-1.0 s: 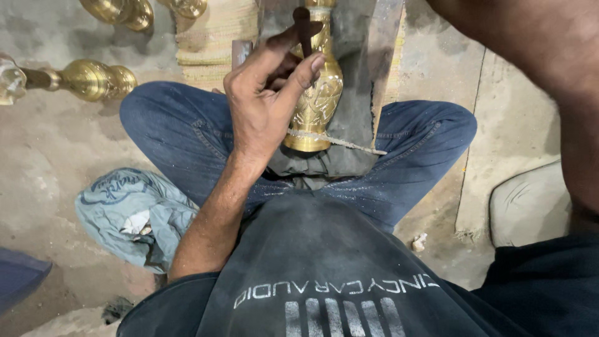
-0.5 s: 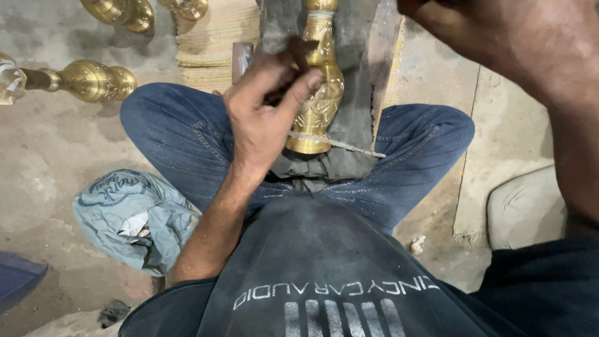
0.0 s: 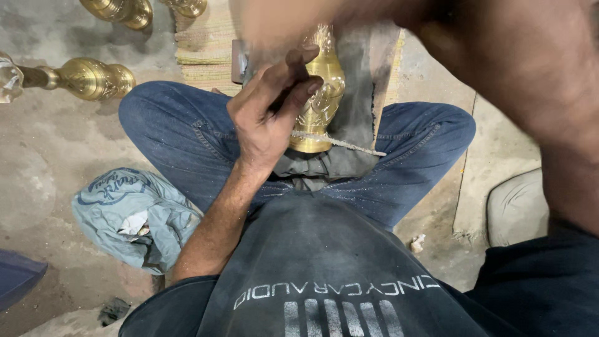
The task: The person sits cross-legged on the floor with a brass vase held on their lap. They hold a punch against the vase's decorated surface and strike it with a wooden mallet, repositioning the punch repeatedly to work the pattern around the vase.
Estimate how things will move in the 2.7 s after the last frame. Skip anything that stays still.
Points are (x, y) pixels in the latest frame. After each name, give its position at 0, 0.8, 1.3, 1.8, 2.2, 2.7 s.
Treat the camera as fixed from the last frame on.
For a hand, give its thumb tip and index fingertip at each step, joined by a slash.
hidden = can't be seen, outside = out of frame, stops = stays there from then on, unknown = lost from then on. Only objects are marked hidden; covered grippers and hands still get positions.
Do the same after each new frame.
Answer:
dark metal punch: (297, 71) (201, 69) (265, 52) (297, 47) (305, 56) (310, 55)
wooden block mallet: (323, 13) (318, 33) (321, 41) (374, 42) (365, 44) hidden
engraved brass vase: (318, 90) (308, 84) stops
left hand: (313, 85)/(303, 67) (219, 71)/(198, 43) (281, 69)/(270, 36) (306, 68)/(303, 32) (309, 75)/(310, 44) (314, 73)/(316, 42)
right hand: (419, 29)/(431, 19) (298, 99)/(339, 20) (298, 103)/(342, 30) (349, 67)/(378, 38) (390, 73)/(406, 38) (412, 59)/(423, 65)

